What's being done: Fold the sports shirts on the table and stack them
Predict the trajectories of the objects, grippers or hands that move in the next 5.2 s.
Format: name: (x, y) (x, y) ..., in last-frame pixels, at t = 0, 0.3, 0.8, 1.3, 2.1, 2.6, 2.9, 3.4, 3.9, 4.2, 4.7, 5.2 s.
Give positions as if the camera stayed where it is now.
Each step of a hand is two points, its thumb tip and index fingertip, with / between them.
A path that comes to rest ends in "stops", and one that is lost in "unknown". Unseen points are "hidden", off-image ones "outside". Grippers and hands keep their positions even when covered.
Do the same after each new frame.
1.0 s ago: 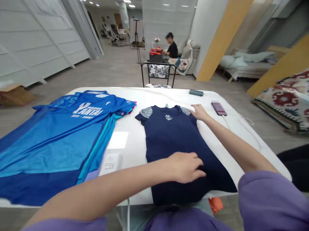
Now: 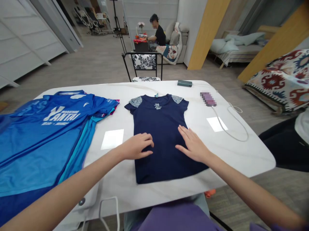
navy T-shirt with grey shoulder patches: (162, 138) (163, 144) (163, 144) (163, 138) (176, 137) (174, 136) (173, 141) (171, 137) (169, 137) (169, 137) (169, 139) (176, 164)
left hand: (151, 151)/(153, 147) (137, 188)/(132, 183) (131, 128)/(128, 125) (132, 111)/(129, 111) (161, 100)/(159, 97) (170, 102)/(166, 98) unknown
right hand: (176, 144)/(177, 125) (191, 165)/(192, 145) (162, 186)/(164, 174) (129, 191)/(126, 186) (189, 165)/(184, 157) (194, 163)/(193, 157) (208, 164)/(211, 167) (193, 175)/(191, 176) (184, 172)/(179, 158) (188, 178)/(184, 163) (196, 174)/(188, 173) (214, 187)/(201, 184)

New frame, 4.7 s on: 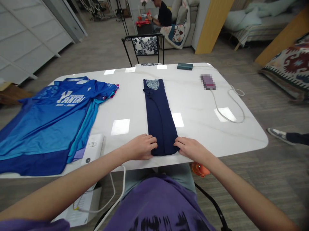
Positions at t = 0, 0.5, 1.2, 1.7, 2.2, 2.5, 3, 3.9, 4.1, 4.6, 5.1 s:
navy T-shirt with grey shoulder patches: (159, 117) (155, 129) (156, 110) (180, 115) (225, 114) (220, 112) stops
blue Yantai Marathon T-shirt: (56, 117) (56, 117) (56, 117) (56, 117) (56, 117) (56, 117) (56, 117) (59, 122) (55, 119) (66, 114) (152, 113)
left hand: (152, 153)/(155, 149) (144, 157)/(145, 159) (158, 108)/(159, 99) (180, 125)/(181, 107) (227, 125)/(226, 106) (216, 120)/(218, 102) (73, 125)/(72, 126) (54, 146)/(59, 148) (43, 145)/(48, 146) (77, 132)/(79, 134) (181, 141)/(183, 138)
right hand: (182, 147)/(175, 146) (185, 147)/(175, 146) (161, 113)/(165, 103) (187, 120)/(186, 110) (231, 120)/(231, 112) (225, 117)/(227, 106) (183, 115)/(181, 104) (107, 82)/(108, 80) (104, 81)/(103, 76) (114, 82)/(113, 77) (179, 82)/(181, 78)

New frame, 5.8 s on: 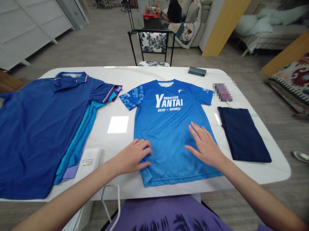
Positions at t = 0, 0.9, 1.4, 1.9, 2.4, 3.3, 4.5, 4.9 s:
blue Yantai Marathon T-shirt: (173, 132) (171, 136) (170, 136) (175, 137) (184, 139) (185, 141) (173, 143) (166, 145)
right hand: (186, 144)/(188, 125) (132, 189)/(135, 186) (124, 208)/(126, 201) (160, 210)/(150, 209) (185, 187)/(178, 177) (194, 181)/(193, 165) (192, 192)/(189, 193) (191, 179)/(189, 174)

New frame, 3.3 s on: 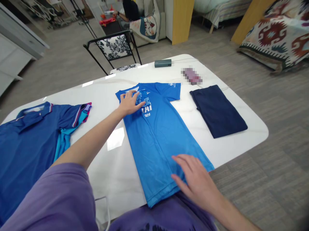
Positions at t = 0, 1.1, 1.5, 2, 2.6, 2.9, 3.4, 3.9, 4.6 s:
blue Yantai Marathon T-shirt: (159, 138) (150, 144) (151, 147) (153, 147) (152, 142) (152, 138) (147, 141) (146, 144) (124, 164)
left hand: (145, 103)/(142, 94) (135, 95)/(131, 99) (145, 89)/(142, 90) (135, 87)/(132, 89) (125, 101)/(123, 99) (121, 105)/(116, 99) (136, 127)/(134, 117) (148, 207)/(151, 200) (103, 192)/(106, 188)
right hand: (175, 175)/(171, 160) (177, 187)/(174, 189) (174, 174)/(172, 169) (176, 167)/(171, 155) (143, 77)/(150, 84) (138, 80)/(144, 81) (165, 153)/(160, 142) (186, 185)/(174, 181) (165, 174)/(156, 169)

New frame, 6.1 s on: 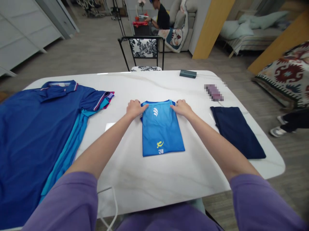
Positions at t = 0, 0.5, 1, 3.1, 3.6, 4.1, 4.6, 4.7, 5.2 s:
blue Yantai Marathon T-shirt: (162, 128) (172, 129) (271, 158) hidden (240, 131) stops
royal blue polo shirt with striped trim: (39, 141) (39, 141) (39, 141) outside (31, 142) (146, 134) (158, 138) stops
left hand: (148, 106)/(141, 104) (167, 112)/(160, 111) (254, 109)/(241, 108) outside (25, 202)/(49, 186) (222, 201)/(225, 185) (160, 176)/(158, 146) (168, 177)/(163, 147) (130, 193)/(131, 155)
right hand: (171, 106)/(176, 104) (196, 115)/(195, 111) (286, 112)/(291, 109) unknown

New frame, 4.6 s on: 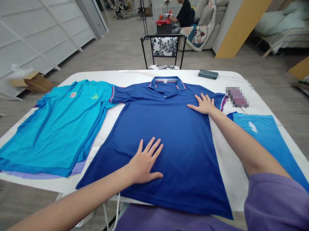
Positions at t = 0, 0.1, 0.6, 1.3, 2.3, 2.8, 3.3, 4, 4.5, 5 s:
royal blue polo shirt with striped trim: (164, 141) (164, 141) (164, 141) (164, 141) (172, 135) (172, 134) (171, 135) (181, 142) (179, 146) (182, 143)
left hand: (164, 175)/(166, 146) (173, 179)/(171, 148) (134, 185)/(140, 149) (147, 89)/(147, 85) (123, 91)/(118, 88) (122, 90)/(116, 87) (121, 94)/(116, 94) (156, 64)/(155, 66) (172, 85)/(170, 84) (151, 89)/(149, 86)
right hand: (189, 105)/(195, 95) (191, 104)/(198, 93) (197, 186)/(202, 158) (197, 89)/(204, 87) (93, 195)/(109, 180) (96, 197)/(102, 188) (102, 188)/(106, 190) (164, 207)/(160, 201) (193, 196)/(187, 179) (182, 85)/(181, 84)

